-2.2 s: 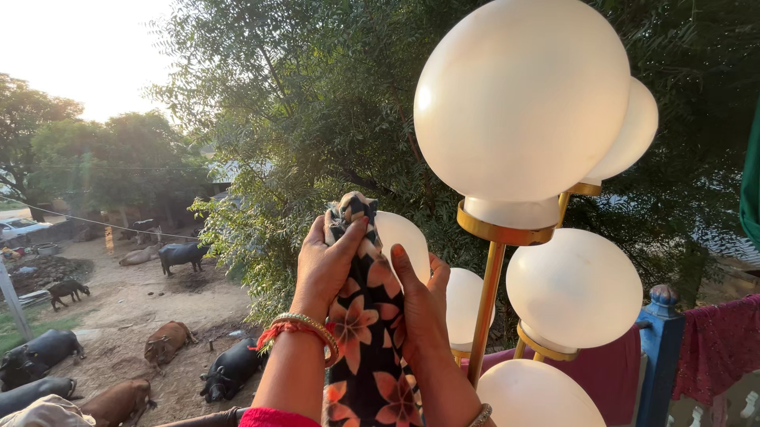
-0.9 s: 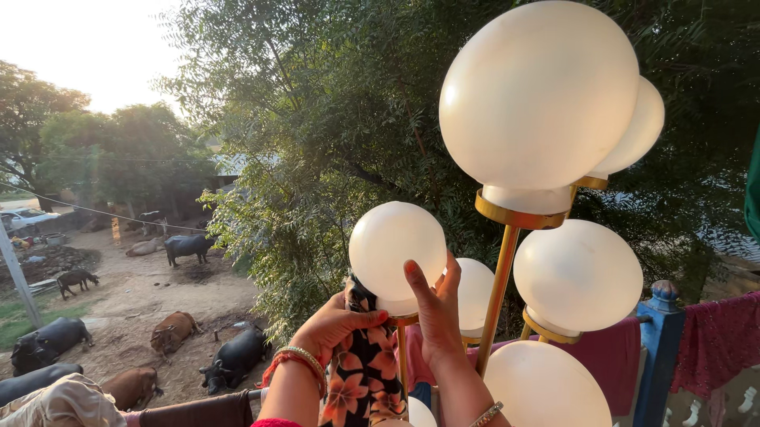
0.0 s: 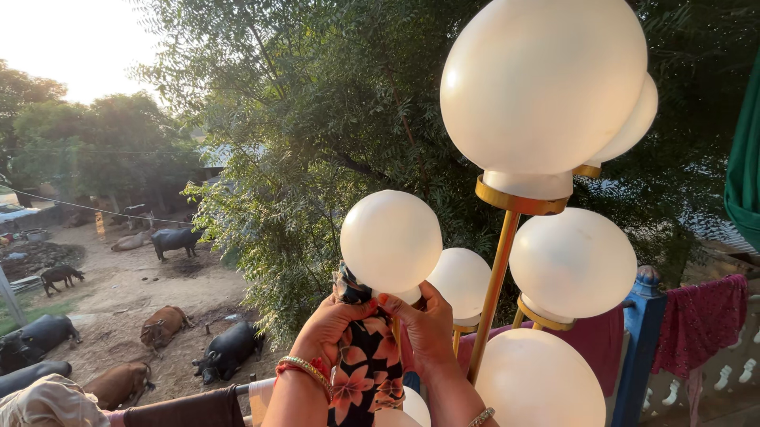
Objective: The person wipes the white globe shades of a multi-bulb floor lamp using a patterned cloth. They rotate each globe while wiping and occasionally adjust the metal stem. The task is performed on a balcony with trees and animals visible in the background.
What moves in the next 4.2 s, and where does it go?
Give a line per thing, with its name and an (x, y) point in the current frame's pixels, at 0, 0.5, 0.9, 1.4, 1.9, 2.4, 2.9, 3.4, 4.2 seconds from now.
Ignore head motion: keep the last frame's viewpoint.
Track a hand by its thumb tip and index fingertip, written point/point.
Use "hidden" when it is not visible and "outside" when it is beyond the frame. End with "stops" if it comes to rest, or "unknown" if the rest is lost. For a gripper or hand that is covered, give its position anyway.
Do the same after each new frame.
dark floral cloth: (366, 353) (365, 353) (369, 356) (376, 358) (384, 363) (382, 369) (356, 365) (362, 371) (389, 362)
gold multi-globe floor lamp: (501, 263) (499, 262) (504, 265) (529, 264) (523, 265) (515, 273) (508, 270) (505, 272) (537, 269)
white globe shade: (391, 241) (388, 240) (393, 249) (415, 251) (416, 251) (403, 250) (403, 252) (396, 257) (406, 243)
left hand: (373, 300)/(371, 288) (372, 299)/(374, 297) (367, 303)/(369, 296) (369, 305)/(382, 295) (379, 297)/(387, 289) (388, 300)/(385, 285) (354, 286)/(347, 288) (361, 286)/(369, 292) (385, 293)/(401, 297)
right hand: (385, 295)/(391, 278) (386, 296)/(391, 274) (381, 302)/(394, 282) (391, 308)/(397, 288) (383, 303)/(393, 292) (385, 305)/(394, 293) (374, 307)/(382, 301) (369, 312)/(376, 297) (406, 292)/(413, 277)

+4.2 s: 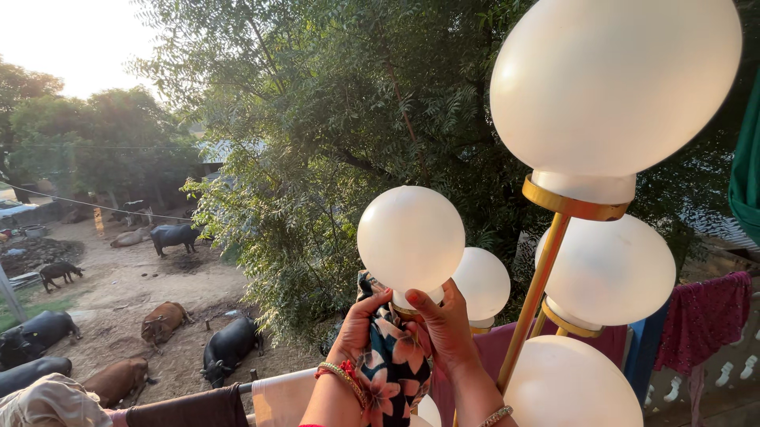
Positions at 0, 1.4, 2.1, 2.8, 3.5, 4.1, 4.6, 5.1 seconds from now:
gold multi-globe floor lamp: (545, 267) (523, 261) (527, 260) (527, 259) (521, 254) (526, 252) (527, 255) (526, 260)
white globe shade: (411, 240) (391, 242) (394, 243) (394, 242) (384, 242) (391, 239) (395, 243) (397, 244)
left hand: (389, 290)/(405, 293) (383, 295)/(386, 287) (387, 295)/(392, 286) (389, 297)/(394, 290) (382, 299)/(388, 299) (394, 301)/(390, 295) (389, 304)/(395, 303) (390, 310)/(395, 311)
right hand: (411, 289)/(417, 274) (420, 288)/(413, 278) (416, 294)/(418, 285) (413, 287)/(416, 285) (402, 291)/(393, 278) (406, 292)/(399, 277) (403, 301)/(405, 272) (402, 301)/(412, 273)

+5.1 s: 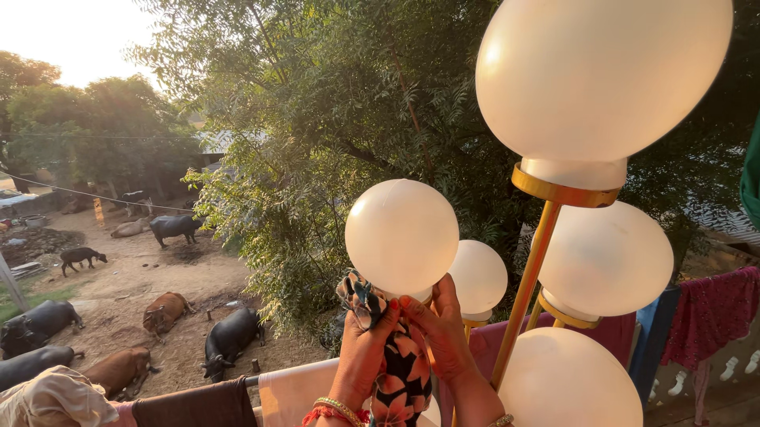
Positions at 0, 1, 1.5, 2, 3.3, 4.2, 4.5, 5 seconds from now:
dark floral cloth: (400, 365) (393, 360) (385, 363) (384, 355) (416, 362) (415, 394) stops
white globe shade: (401, 236) (391, 229) (408, 233) (418, 234) stops
left hand: (394, 303)/(399, 304) (368, 278)/(389, 283) (368, 274)/(384, 288) (387, 278)/(398, 283) (369, 300)/(388, 293) (372, 278)/(396, 259) (389, 282)/(409, 270) (387, 288)/(407, 281)
right hand: (406, 294)/(416, 266) (362, 249)/(410, 174) (378, 237)/(445, 184) (393, 243)/(449, 184) (390, 246)/(445, 182) (390, 248)/(443, 183) (393, 247)/(444, 181) (388, 252)/(435, 180)

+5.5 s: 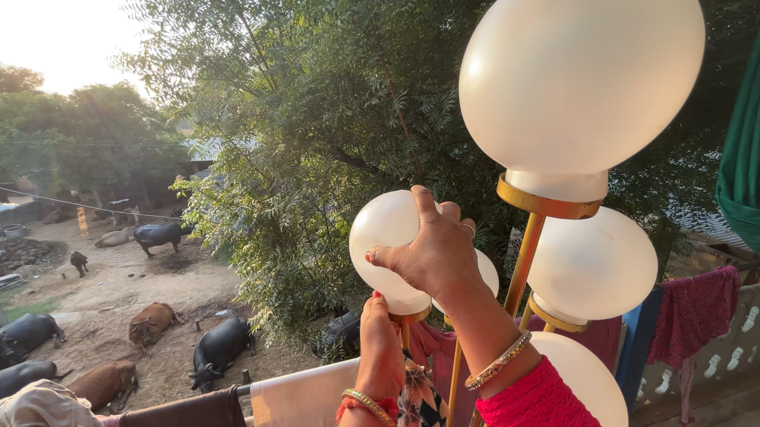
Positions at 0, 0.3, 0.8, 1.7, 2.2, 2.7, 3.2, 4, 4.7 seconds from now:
gold multi-globe floor lamp: (524, 266) (524, 266) (524, 266) (524, 266) (524, 266) (510, 261) (508, 265) (563, 301) (575, 299)
white globe shade: (398, 243) (398, 244) (400, 243) (407, 240) (395, 240) (399, 240) (399, 247) (399, 261) (452, 278)
left hand: (375, 295)/(393, 287) (377, 297)/(395, 291) (382, 295)/(400, 291) (380, 289)/(393, 277) (353, 283)/(382, 272) (394, 294)/(404, 286) (400, 298)/(422, 313) (430, 324)/(432, 320) (511, 343)/(474, 332)
right hand: (370, 260)/(418, 189) (369, 259)/(419, 187) (370, 257)/(422, 188) (386, 251)/(451, 190) (395, 273)/(440, 239) (469, 309)/(514, 300) (499, 287)/(480, 310) (537, 267)/(517, 296) (579, 235)/(557, 275)

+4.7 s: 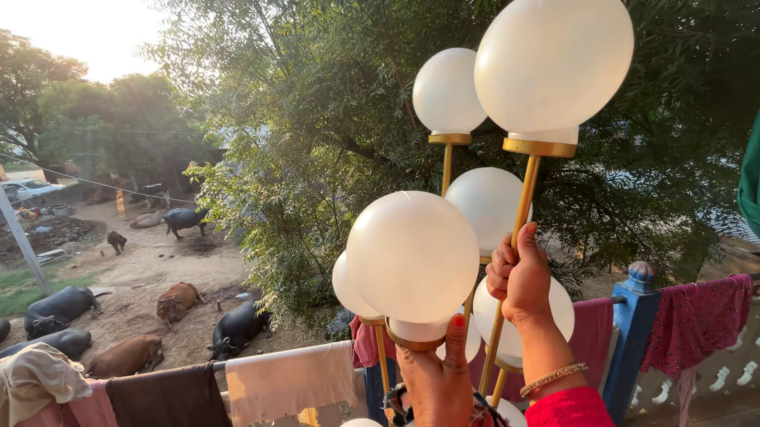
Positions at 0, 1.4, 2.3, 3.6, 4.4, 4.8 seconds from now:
gold multi-globe floor lamp: (481, 267) (483, 287) (489, 288) (512, 285) (499, 286) (499, 286)
white globe shade: (412, 256) (429, 261) (459, 262) (571, 261) stops
left hand: (459, 317)/(432, 307) (380, 308)/(410, 292) (410, 314)/(444, 299) (451, 334)/(431, 306) (396, 305)/(387, 282) (406, 313)/(392, 283)
right hand: (536, 221)/(515, 258) (440, 324)/(465, 300) (470, 335)/(453, 334) (601, 351)/(563, 337) (408, 326)/(415, 298) (519, 379)/(519, 382)

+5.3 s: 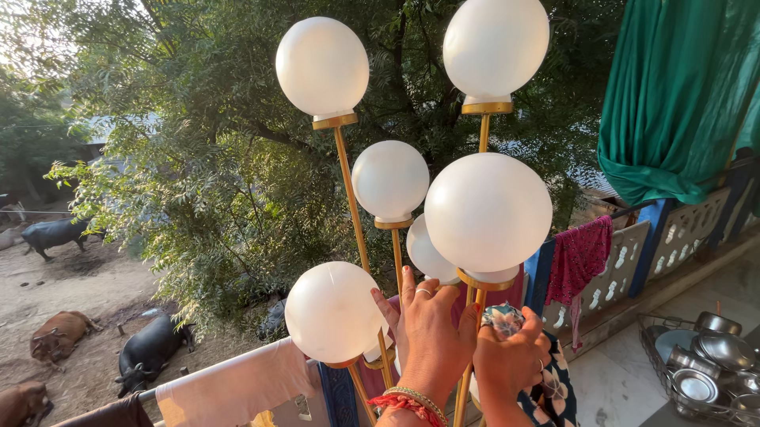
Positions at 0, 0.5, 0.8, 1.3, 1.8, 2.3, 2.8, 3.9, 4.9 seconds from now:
dark floral cloth: (534, 362) (504, 333) (379, 315) (368, 286) (362, 325) (351, 311) (363, 273) (356, 283) (351, 299)
left hand: (475, 304)/(458, 285) (362, 268)/(342, 245) (330, 274)/(331, 262) (331, 281)/(326, 263) (322, 271)/(324, 267) (316, 271)/(313, 265) (313, 277)/(308, 262) (313, 274)/(310, 271) (311, 276)/(318, 269)
right hand: (493, 329)/(525, 317) (465, 331)/(470, 326) (362, 295)/(368, 289) (327, 287)/(342, 267) (356, 302)/(365, 289) (352, 254)/(348, 261) (311, 266)/(315, 258) (310, 258)/(317, 254) (347, 280)/(343, 273)

